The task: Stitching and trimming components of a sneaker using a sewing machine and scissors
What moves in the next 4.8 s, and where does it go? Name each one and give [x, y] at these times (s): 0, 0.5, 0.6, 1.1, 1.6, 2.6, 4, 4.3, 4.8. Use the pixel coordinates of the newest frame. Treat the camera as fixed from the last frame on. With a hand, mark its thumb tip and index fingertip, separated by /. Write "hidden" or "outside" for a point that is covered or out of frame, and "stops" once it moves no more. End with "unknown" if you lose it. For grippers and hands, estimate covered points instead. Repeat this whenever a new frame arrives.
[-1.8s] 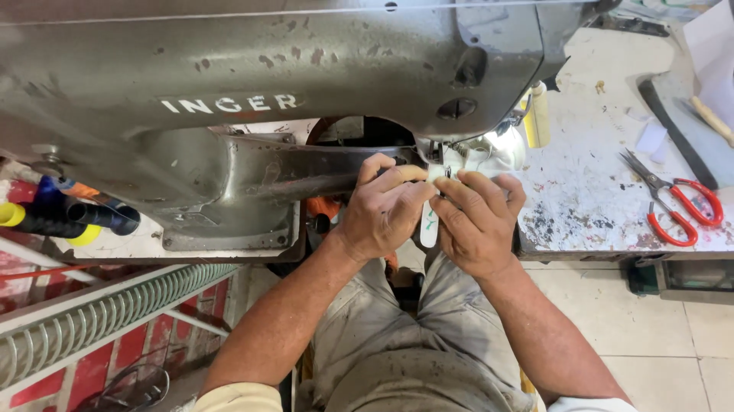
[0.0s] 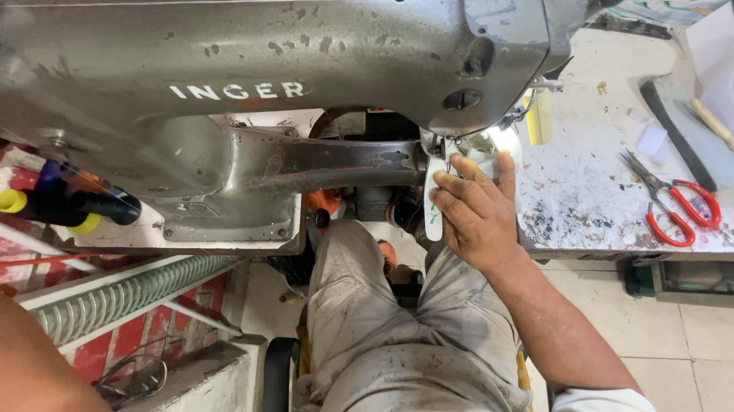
right hand: [435, 199]/[430, 197] [436, 201]/[430, 199] [436, 201]/[430, 200] [437, 196]/[431, 200] [439, 195]/[433, 200] [445, 202]/[435, 200] [439, 200]/[457, 187] [447, 192]/[460, 182] [450, 203]/[461, 179]

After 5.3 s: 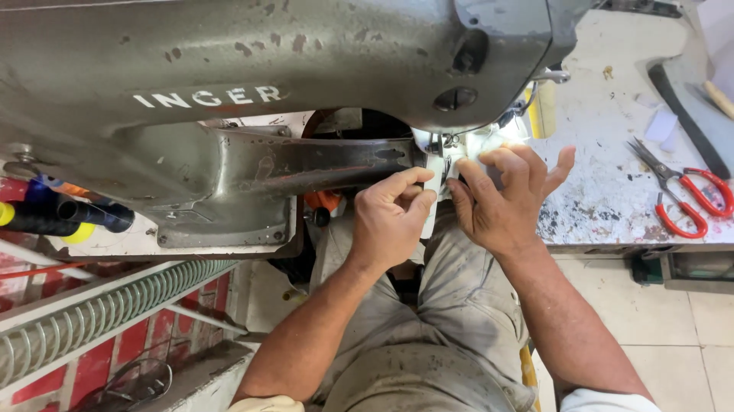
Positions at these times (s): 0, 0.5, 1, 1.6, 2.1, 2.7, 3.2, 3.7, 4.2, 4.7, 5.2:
left hand: [430, 193]/[431, 175] [429, 191]/[430, 173] [432, 181]/[432, 163] [435, 179]/[432, 163] [432, 179]/[433, 173] [437, 178]/[445, 180] [429, 175]/[448, 180] [434, 181]/[444, 181] [432, 179]/[445, 182] [436, 168]/[443, 176] [429, 165]/[440, 174]
right hand: [448, 183]/[463, 163] [453, 173]/[454, 157] [452, 167]/[456, 155] [455, 160]/[455, 150] [441, 190]/[443, 183] [472, 195]/[472, 195] [514, 193]/[533, 187] [482, 179]/[534, 118] [479, 175]/[525, 138] [473, 177]/[515, 146] [471, 175]/[513, 145]

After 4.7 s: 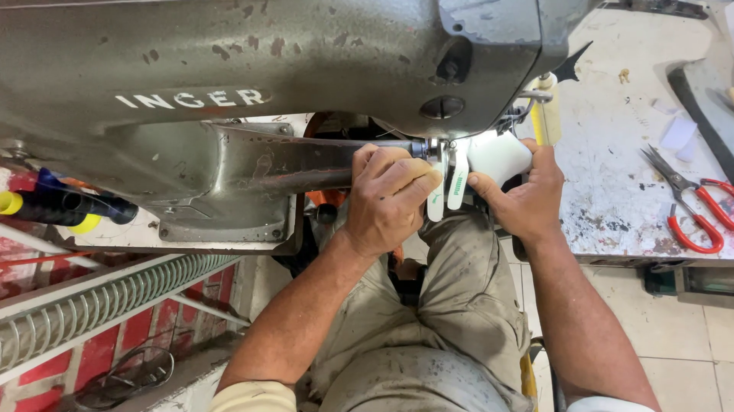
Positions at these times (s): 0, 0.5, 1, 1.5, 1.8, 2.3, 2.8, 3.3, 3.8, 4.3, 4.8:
long white fabric strip: hidden hidden hidden hidden hidden outside outside outside [594, 272] [498, 333] [483, 353]
left hand: [430, 172]/[438, 180] [424, 168]/[436, 177] [425, 170]/[437, 174] [429, 166]/[435, 173] [426, 170]/[438, 170] [418, 222]/[418, 204] [385, 294]/[386, 277] [395, 302]/[397, 292] [509, 326]/[498, 259] [491, 304]/[522, 291] [499, 357]/[504, 334]
right hand: [473, 181]/[518, 150] [472, 179]/[516, 149] [471, 179]/[515, 150] [469, 179]/[511, 150] [472, 178]/[511, 149] [517, 198]/[559, 159] outside outside [649, 375]/[642, 365] [549, 328]/[527, 329] [502, 331]/[496, 335]

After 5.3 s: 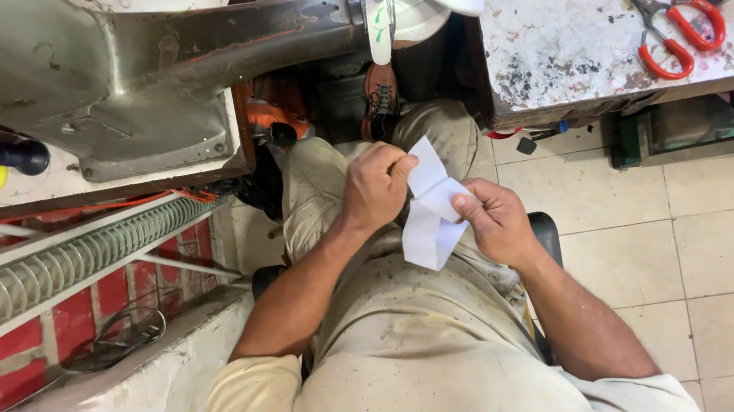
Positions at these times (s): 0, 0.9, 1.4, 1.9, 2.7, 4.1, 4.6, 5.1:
red-handled scissors: [663, 23] [663, 23] [667, 9] [663, 19] [690, 33] [456, 121] [470, 106] [483, 96]
long white fabric strip: [434, 212] [452, 211] [396, 175] [366, 146] [372, 124] stops
left hand: [414, 156]/[405, 165] [458, 216]/[457, 177] [408, 155]/[413, 128] [364, 93]/[358, 63] [367, 59]/[359, 31] [375, 59]/[355, 32] [369, 59]/[360, 28] [366, 64]/[358, 30]
right hand: [456, 197]/[455, 211] [469, 200]/[479, 199] [652, 49]/[654, 34] [670, 44]/[665, 31] [684, 66]/[695, 37] [440, 136]/[445, 101] [460, 128]/[457, 90] [478, 117]/[472, 79]

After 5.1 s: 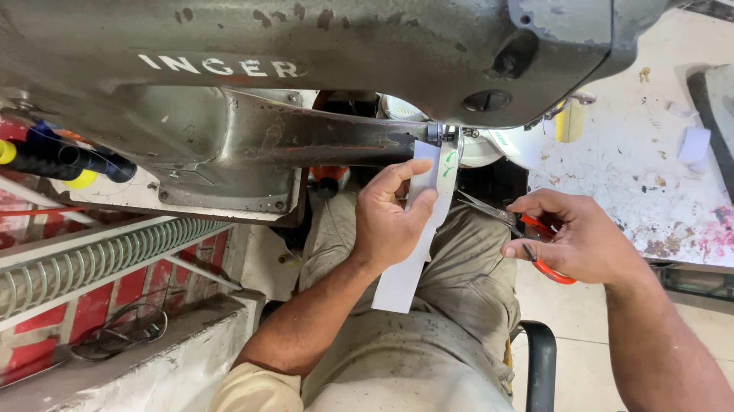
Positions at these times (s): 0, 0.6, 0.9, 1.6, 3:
red-handled scissors: [516, 227] [513, 234] [516, 220] [512, 209] [502, 213]
right hand: [509, 252]/[511, 216] [501, 257]/[505, 226] [503, 248]/[502, 213] [506, 239]/[504, 206] [488, 237]/[511, 216]

